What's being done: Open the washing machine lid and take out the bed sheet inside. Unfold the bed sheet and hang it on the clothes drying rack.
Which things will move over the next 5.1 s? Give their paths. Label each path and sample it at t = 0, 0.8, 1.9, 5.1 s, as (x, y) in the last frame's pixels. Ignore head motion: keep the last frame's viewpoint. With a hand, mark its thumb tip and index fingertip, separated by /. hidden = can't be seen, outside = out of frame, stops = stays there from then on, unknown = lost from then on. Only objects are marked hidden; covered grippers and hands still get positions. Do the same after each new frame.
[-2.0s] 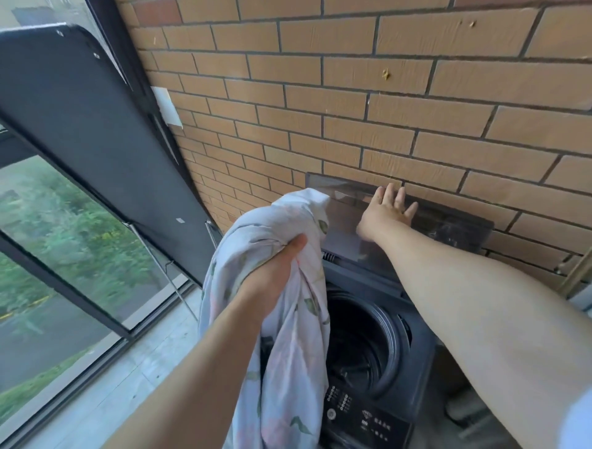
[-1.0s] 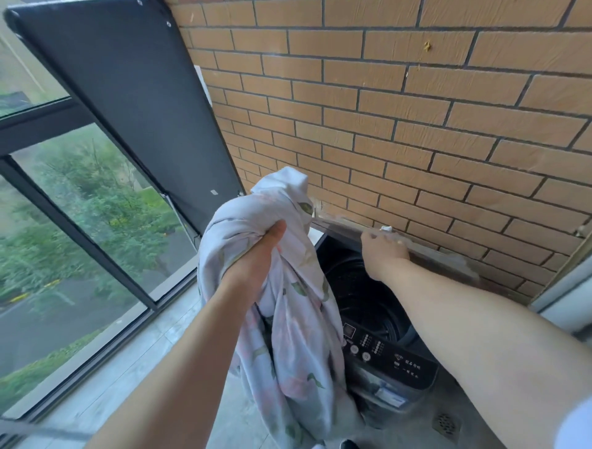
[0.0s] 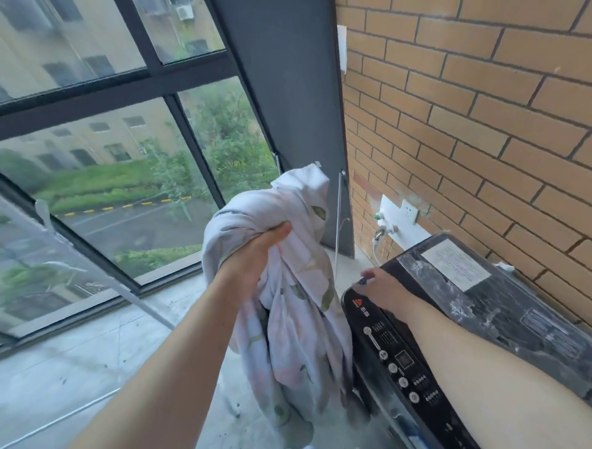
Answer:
white floral bed sheet: (282, 296) (234, 309) (180, 218) outside
dark translucent washing machine lid: (472, 319) (446, 306) hidden hidden
left hand: (294, 222)/(290, 221) (185, 185)/(195, 192) (227, 262)/(114, 235) outside
right hand: (352, 284)/(361, 279) (233, 202)/(223, 226) (75, 48)/(10, 37) outside

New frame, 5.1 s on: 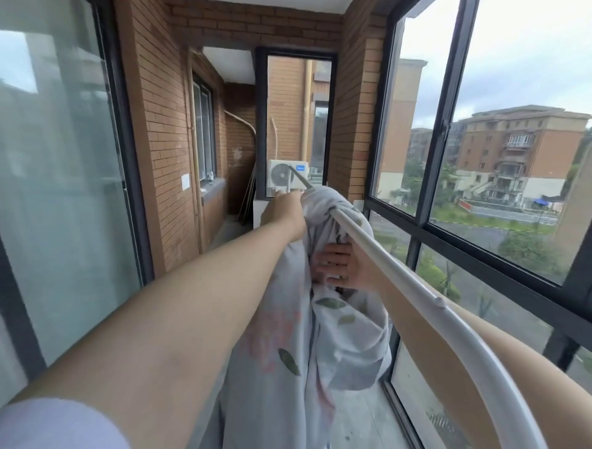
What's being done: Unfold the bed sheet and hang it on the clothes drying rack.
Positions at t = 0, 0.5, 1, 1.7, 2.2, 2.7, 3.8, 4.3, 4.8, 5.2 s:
white floral bed sheet: (301, 319) (322, 318) (337, 330) (301, 327) (232, 359) (249, 328) (280, 274) (279, 266) (277, 264) (279, 256)
left hand: (297, 215)/(299, 200) (318, 183)/(333, 173) (322, 211)/(332, 193) (320, 241)/(321, 187) (265, 275)/(274, 234) (254, 241)/(271, 224) (311, 209)/(313, 220) (312, 182)/(313, 191) (306, 184)/(327, 181) (316, 167)/(312, 176)
right hand: (341, 240)/(324, 254) (365, 222)/(351, 228) (349, 265)/(347, 274) (349, 244)/(356, 249) (279, 262)/(267, 264) (280, 212)/(292, 200) (326, 181)/(336, 196) (325, 187)/(335, 195) (315, 192)/(322, 195) (313, 184)/(322, 181)

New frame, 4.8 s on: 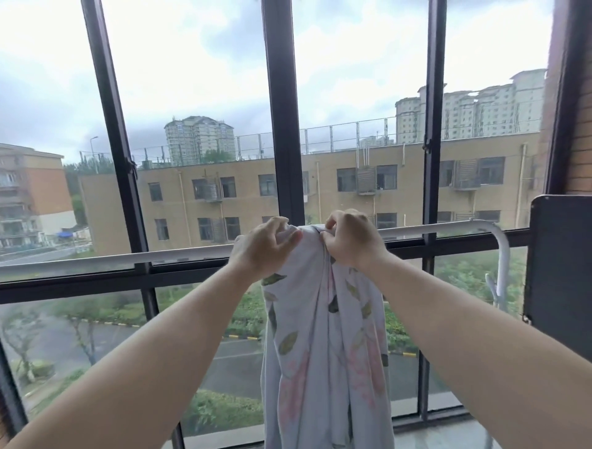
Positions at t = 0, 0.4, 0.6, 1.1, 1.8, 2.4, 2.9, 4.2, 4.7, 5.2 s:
white floral bed sheet: (326, 333) (317, 326) (304, 323) (274, 336) (281, 341) (281, 339) (271, 338) (268, 340) (276, 339) (276, 335)
left hand: (297, 229)/(286, 222) (252, 214)/(247, 226) (219, 211)/(219, 221) (234, 225)/(234, 217) (263, 236)/(258, 242) (244, 239)/(262, 225) (186, 236)/(191, 223) (237, 228)/(242, 240) (235, 227)/(245, 208) (272, 234)/(271, 242)
right hand: (326, 229)/(329, 229) (335, 220)/(327, 216) (334, 217)/(326, 210) (310, 212)/(316, 221) (320, 229)/(308, 250) (343, 216)/(308, 233) (312, 211)/(297, 242) (303, 223)/(304, 236) (333, 230)/(341, 250) (333, 234)/(303, 253)

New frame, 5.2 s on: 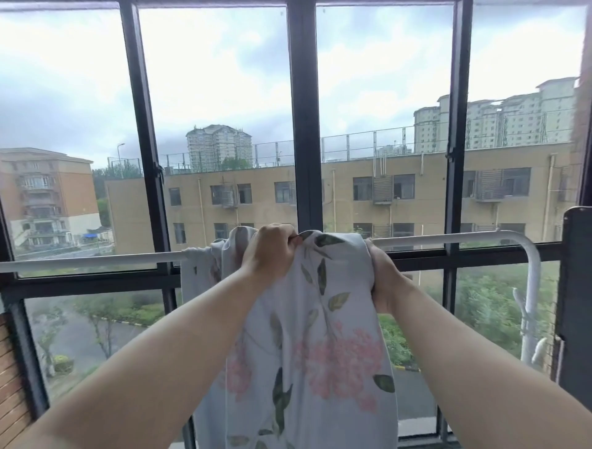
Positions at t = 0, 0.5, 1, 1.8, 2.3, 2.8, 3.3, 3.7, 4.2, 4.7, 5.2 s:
white floral bed sheet: (298, 338) (295, 331) (298, 335) (295, 332) (295, 334) (308, 335) (315, 340) (316, 323) (373, 340) (383, 341) (400, 322)
left hand: (296, 237)/(295, 245) (258, 217)/(259, 222) (322, 245)/(317, 233) (326, 241)/(314, 235) (308, 241)/(323, 219) (319, 235)/(323, 235) (364, 260)/(367, 237) (416, 255)/(386, 238) (381, 196)/(383, 202) (387, 200)/(387, 203) (401, 196)/(393, 201)
right hand: (357, 238)/(326, 257) (346, 222)/(331, 244) (357, 228)/(348, 237) (343, 219)/(337, 232) (363, 223)/(357, 227) (402, 229)/(399, 229) (422, 245)/(416, 233) (402, 216)/(397, 206) (371, 221)/(369, 217) (371, 233)/(377, 240) (394, 217)/(391, 213)

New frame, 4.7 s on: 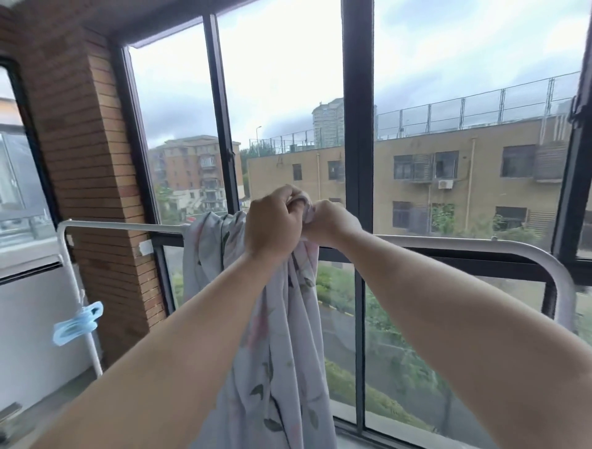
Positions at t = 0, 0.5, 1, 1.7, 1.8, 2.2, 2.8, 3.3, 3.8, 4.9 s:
white floral bed sheet: (264, 329) (302, 318) (396, 314) (440, 357) (455, 353) (492, 357) (533, 377) (561, 388) (565, 390) outside
left hand: (297, 195)/(304, 198) (323, 190)/(320, 194) (402, 200)/(410, 197) (441, 254)/(452, 244) (444, 253)/(453, 244) (459, 270)/(461, 259) (493, 311)/(502, 324) (528, 288)/(516, 286) (558, 278)/(542, 273) (579, 274)/(575, 286)
right hand: (298, 226)/(310, 234) (355, 211)/(350, 206) (419, 204)/(425, 201) (457, 239)/(456, 232) (467, 205)/(465, 203) (472, 252)/(467, 246) (485, 243)/(476, 243) (501, 248)/(490, 252) (497, 290)/(502, 303) (548, 251)/(550, 238)

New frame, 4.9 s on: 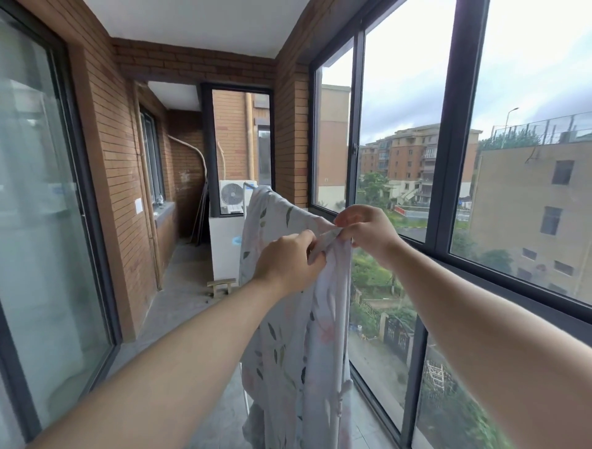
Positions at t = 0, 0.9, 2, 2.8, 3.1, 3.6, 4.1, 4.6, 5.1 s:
white floral bed sheet: (296, 319) (285, 292) (268, 282) (267, 262) (268, 257) stops
left hand: (322, 249)/(311, 253) (294, 205)/(293, 210) (253, 230)/(256, 231) (274, 196)/(276, 199) (280, 190)/(277, 204) (286, 197)/(294, 209) (288, 204)/(290, 203) (287, 196)/(289, 210) (292, 200)/(298, 202)
right hand: (342, 236)/(335, 224) (329, 201)/(325, 203) (287, 213)/(288, 207) (291, 197)/(303, 215) (297, 196)/(305, 217) (291, 194)/(305, 213) (298, 183)/(318, 199) (303, 181)/(316, 199) (307, 175)/(317, 195)

